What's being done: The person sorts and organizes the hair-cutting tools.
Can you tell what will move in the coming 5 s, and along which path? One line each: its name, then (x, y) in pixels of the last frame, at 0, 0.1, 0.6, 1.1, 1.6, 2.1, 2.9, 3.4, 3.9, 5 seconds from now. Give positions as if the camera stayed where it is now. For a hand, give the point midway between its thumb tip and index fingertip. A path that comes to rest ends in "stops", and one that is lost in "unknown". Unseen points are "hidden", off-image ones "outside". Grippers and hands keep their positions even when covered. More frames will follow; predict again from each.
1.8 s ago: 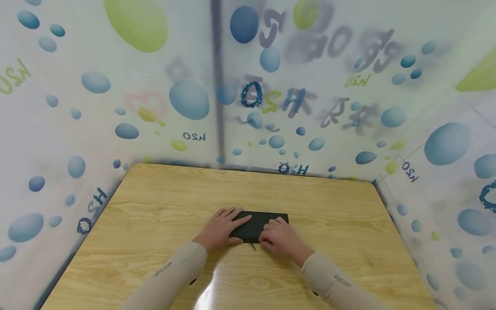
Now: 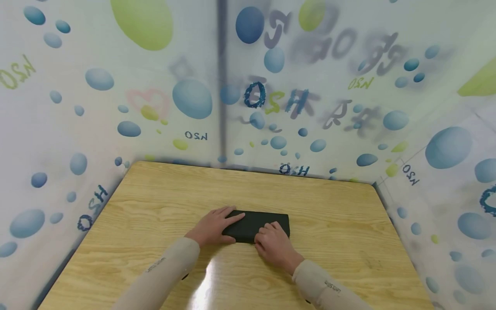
black zippered tool case: (256, 227) (256, 227) (255, 227) (256, 227) (256, 227) (256, 226) (258, 223) (260, 216) stops
left hand: (236, 228) (236, 228) (236, 228) (235, 228) (229, 229) (231, 230) (235, 230) (244, 236) (251, 223) (251, 224)
right hand: (252, 244) (252, 245) (248, 248) (248, 245) (250, 245) (252, 246) (256, 241) (272, 226) (275, 222) (276, 236)

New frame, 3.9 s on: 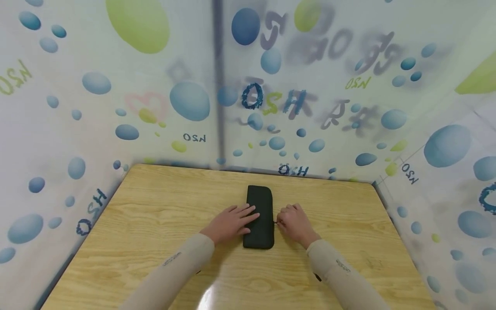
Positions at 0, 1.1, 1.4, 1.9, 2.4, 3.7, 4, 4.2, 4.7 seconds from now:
right hand: (274, 223) (276, 237) (275, 241) (273, 248) (265, 254) (249, 254) stops

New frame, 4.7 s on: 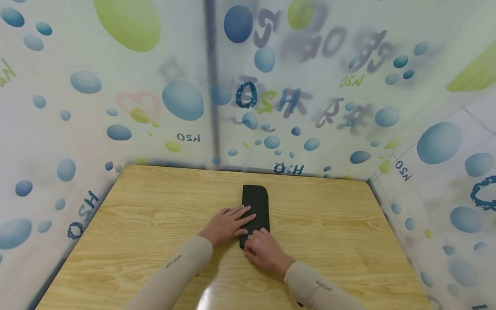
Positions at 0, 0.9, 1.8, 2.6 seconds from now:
left hand: (246, 225) (247, 225) (257, 225) (255, 231)
right hand: (241, 254) (240, 256) (286, 221) (311, 218)

